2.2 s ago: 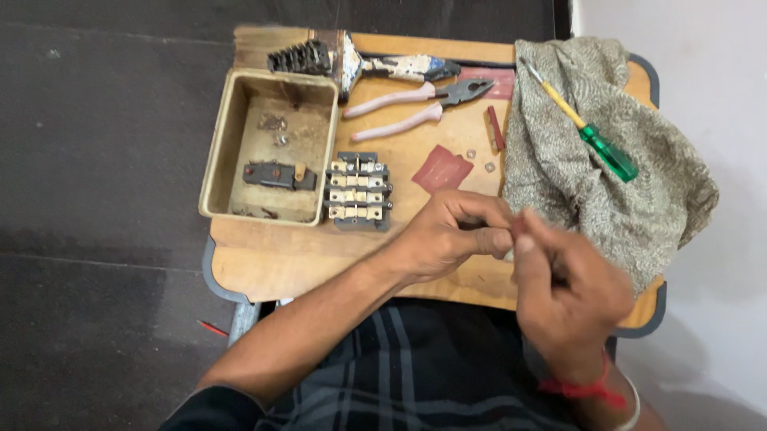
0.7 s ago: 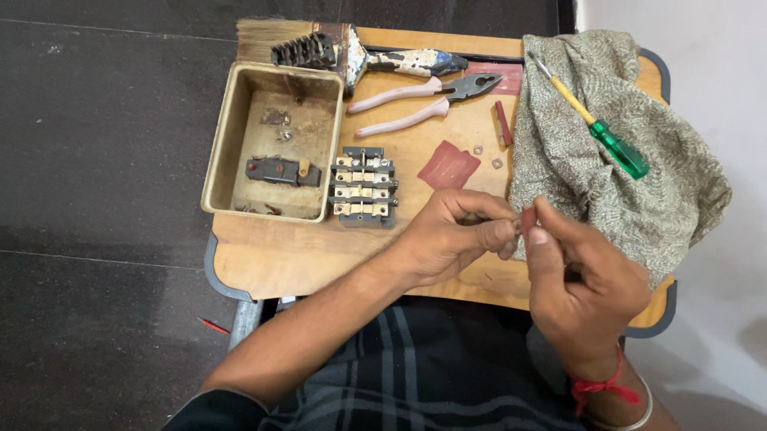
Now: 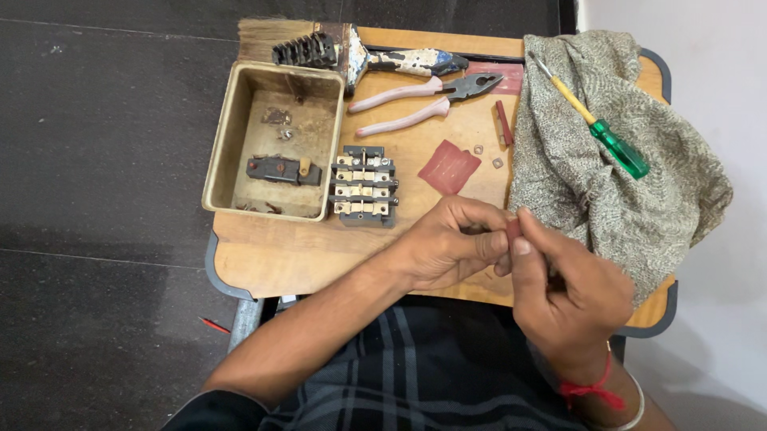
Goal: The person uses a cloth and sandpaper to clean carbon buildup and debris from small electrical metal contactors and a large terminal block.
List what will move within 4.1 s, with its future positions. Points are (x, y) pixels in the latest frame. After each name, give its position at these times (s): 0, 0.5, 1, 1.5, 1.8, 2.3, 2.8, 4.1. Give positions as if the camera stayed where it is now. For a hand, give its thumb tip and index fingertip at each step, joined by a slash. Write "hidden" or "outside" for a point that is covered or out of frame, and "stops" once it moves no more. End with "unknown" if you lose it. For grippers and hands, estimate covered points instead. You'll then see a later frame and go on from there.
rolled red sandpaper piece: (513, 230) (497, 226) (499, 213) (494, 212) (500, 223) (516, 226) (511, 204) (505, 211)
small metal contact: hidden hidden hidden (489, 203) (487, 202) (484, 201) (504, 211) hidden
left hand: (498, 240)/(514, 246) (482, 227)/(497, 226) (488, 219)/(496, 221) (478, 204)/(497, 212) (482, 224)/(501, 230) (469, 202)/(490, 205) (500, 222)/(506, 218) (493, 215)/(506, 223)
right hand: (524, 235)/(528, 211) (508, 227)/(513, 204) (509, 222)/(514, 197) (504, 219)/(502, 195) (509, 228)/(511, 205) (526, 227)/(528, 206) (518, 206)/(527, 186) (517, 214)/(521, 185)

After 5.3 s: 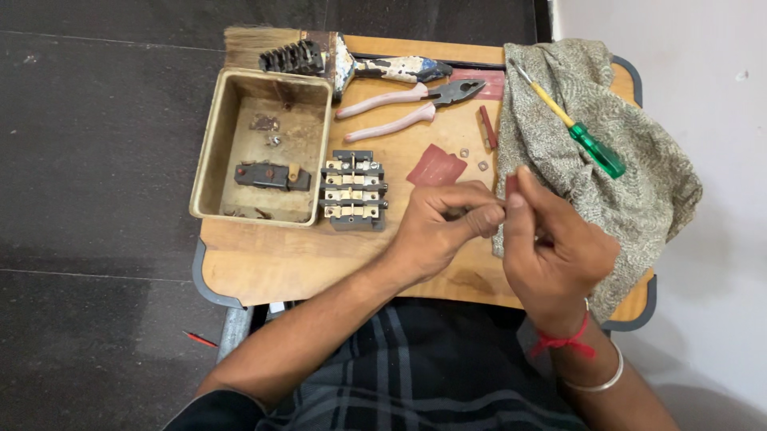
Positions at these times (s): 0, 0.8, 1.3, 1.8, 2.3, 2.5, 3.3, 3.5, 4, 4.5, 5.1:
rolled red sandpaper piece: (512, 187) (506, 183) (513, 181) (510, 190) (505, 196) (504, 199) (497, 203) (501, 196) (517, 188) (504, 167) (470, 183)
left hand: (495, 211)/(503, 211) (491, 209)/(499, 212) (494, 205)/(501, 207) (492, 202)/(499, 206) (492, 203)/(499, 208) (494, 207)/(503, 207) (492, 204)/(500, 206) (494, 210)/(500, 211) (502, 212)/(508, 211) (482, 194)/(496, 198) (473, 193)/(476, 215)
right hand: (515, 197)/(525, 174) (510, 194)/(517, 167) (515, 190)/(521, 165) (515, 196)/(521, 168) (514, 200)/(519, 173) (511, 203)/(518, 178) (506, 205)/(514, 181) (506, 206)/(513, 182) (521, 199)/(528, 174) (515, 173)/(506, 158) (505, 262)/(521, 230)

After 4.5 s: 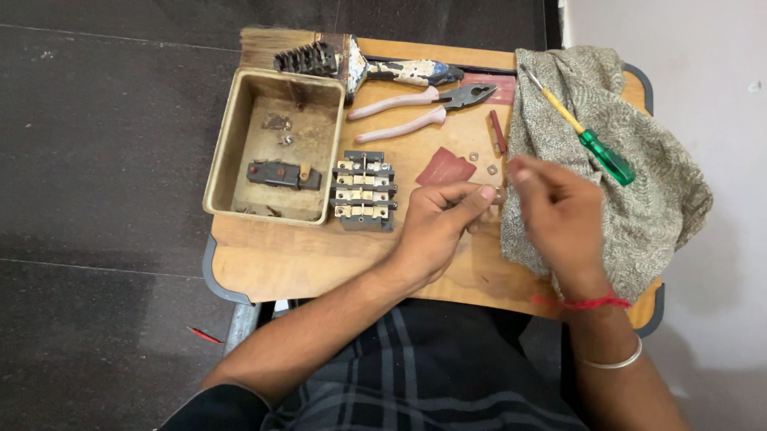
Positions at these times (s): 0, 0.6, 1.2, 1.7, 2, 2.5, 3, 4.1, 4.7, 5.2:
rolled red sandpaper piece: (512, 168) (474, 188) stops
patterned grey cloth: (609, 168) (609, 168) (600, 164) (594, 165) (602, 161) (597, 170) (596, 170) (597, 170) (579, 172) (572, 174)
small metal contact: (499, 192) (485, 192) (503, 210) hidden hidden hidden hidden (505, 193) hidden hidden
left hand: (487, 194)/(502, 199) (478, 194)/(481, 216) (502, 213)/(501, 214) (520, 221)/(521, 228) (533, 224)/(524, 228) (524, 238)/(508, 229) (510, 206)/(515, 194) (498, 200)/(506, 190) (453, 260)/(453, 246) (289, 148)/(284, 137)
right hand: (521, 174)/(512, 159) (509, 263)/(525, 232) (546, 233)/(550, 231) (535, 227)/(535, 214) (543, 218)/(550, 215) (543, 224)/(549, 217) (547, 228)/(547, 221) (561, 246)/(557, 231) (522, 239)/(516, 225) (415, 160)/(410, 146)

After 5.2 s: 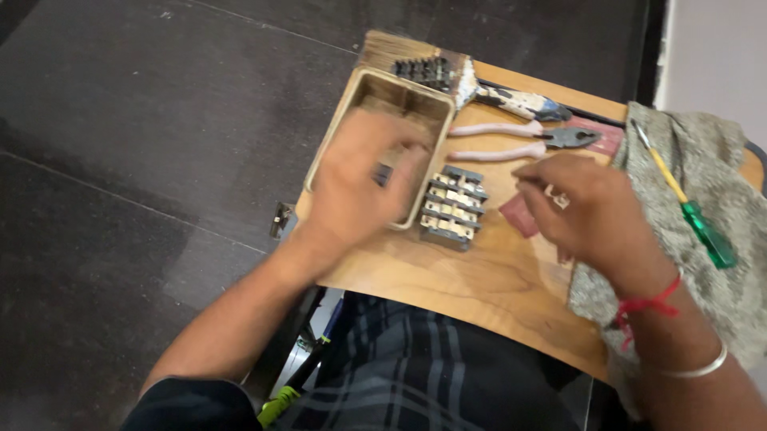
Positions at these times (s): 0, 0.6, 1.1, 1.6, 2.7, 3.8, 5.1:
small tarnished metal contact screw: hidden hidden (346, 128) hidden (434, 110) hidden (426, 160)
left hand: (415, 155)/(416, 144) (345, 129)/(342, 119) (331, 128)/(328, 124) (331, 128)/(328, 126) (335, 138)/(331, 131) (327, 137)/(321, 131) (416, 158)/(419, 149)
right hand: (522, 191)/(518, 176) (412, 154)/(405, 131) (381, 160)/(390, 152) (366, 153)/(360, 144) (454, 119)/(444, 104) (391, 213)/(386, 213) (445, 172)/(454, 165)

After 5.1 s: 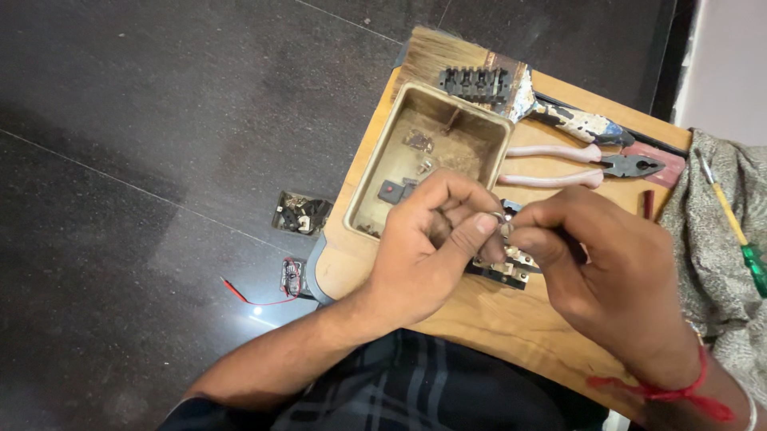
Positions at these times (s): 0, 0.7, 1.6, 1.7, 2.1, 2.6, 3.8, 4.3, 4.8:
rolled red sandpaper piece: hidden hidden (617, 276) (617, 276) (617, 276) (610, 266) (667, 322) (655, 336) (672, 343)
small metal contact: (500, 220) (543, 262) hidden hidden hidden (581, 306) hidden hidden hidden
small tarnished metal contact screw: (508, 230) hidden (684, 309) (690, 311) (646, 334) (621, 356) (676, 335) (679, 340) (683, 345)
left hand: (490, 220)/(493, 209) (534, 265)/(530, 258) (552, 325)/(563, 317) (544, 320)/(557, 313) (612, 336)/(616, 323) (598, 357)/(596, 352) (645, 339)/(652, 328) (652, 338)/(662, 330) (651, 340)/(659, 334)
right hand: (517, 233)/(527, 226) (589, 273)/(585, 262) (679, 317)/(688, 302) (683, 319)/(691, 305) (642, 343)/(646, 328) (616, 289)/(629, 280) (665, 340)/(693, 335) (650, 347)/(655, 335) (678, 353)/(671, 335)

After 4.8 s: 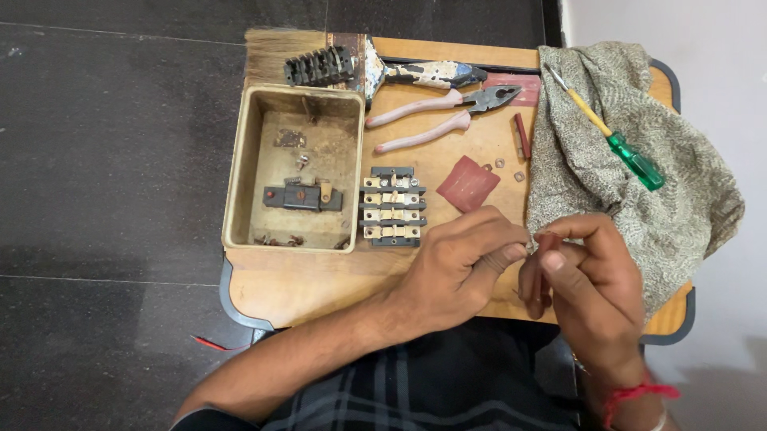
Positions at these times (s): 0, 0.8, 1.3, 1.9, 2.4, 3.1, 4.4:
rolled red sandpaper piece: (545, 248) (566, 209) (561, 219) (570, 207) (559, 196) (562, 198) (548, 199)
small tarnished metal contact screw: (531, 245) (542, 226) (549, 216) (548, 213) (547, 211) hidden hidden
left hand: (521, 251)/(527, 244) (529, 227)/(536, 225) (536, 214)/(543, 206) (537, 222)/(549, 213) (533, 206)/(542, 201) (538, 215)/(544, 213) (521, 216)/(531, 212)
right hand: (554, 255)/(548, 241) (576, 223)/(580, 219) (575, 229)/(571, 226) (583, 217)/(579, 217) (568, 202)/(561, 209) (579, 200)/(568, 207) (560, 209)/(553, 212)

